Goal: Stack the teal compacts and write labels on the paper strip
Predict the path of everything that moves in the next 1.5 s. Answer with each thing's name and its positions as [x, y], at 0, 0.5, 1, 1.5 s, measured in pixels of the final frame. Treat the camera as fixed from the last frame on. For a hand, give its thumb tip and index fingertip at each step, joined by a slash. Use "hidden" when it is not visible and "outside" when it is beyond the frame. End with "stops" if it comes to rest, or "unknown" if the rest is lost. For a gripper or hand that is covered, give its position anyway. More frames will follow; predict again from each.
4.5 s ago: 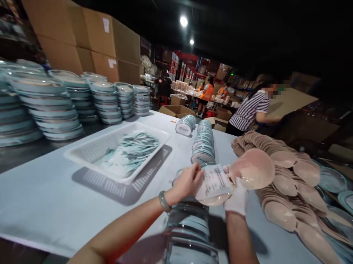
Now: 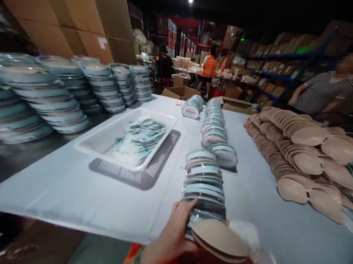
row of teal oval cases: [204, 187] [204, 191] [206, 193] [209, 173]
left hand: [204, 253]/[198, 203] [199, 248]/[198, 207] [199, 242]/[197, 200] [211, 162]/[209, 156]

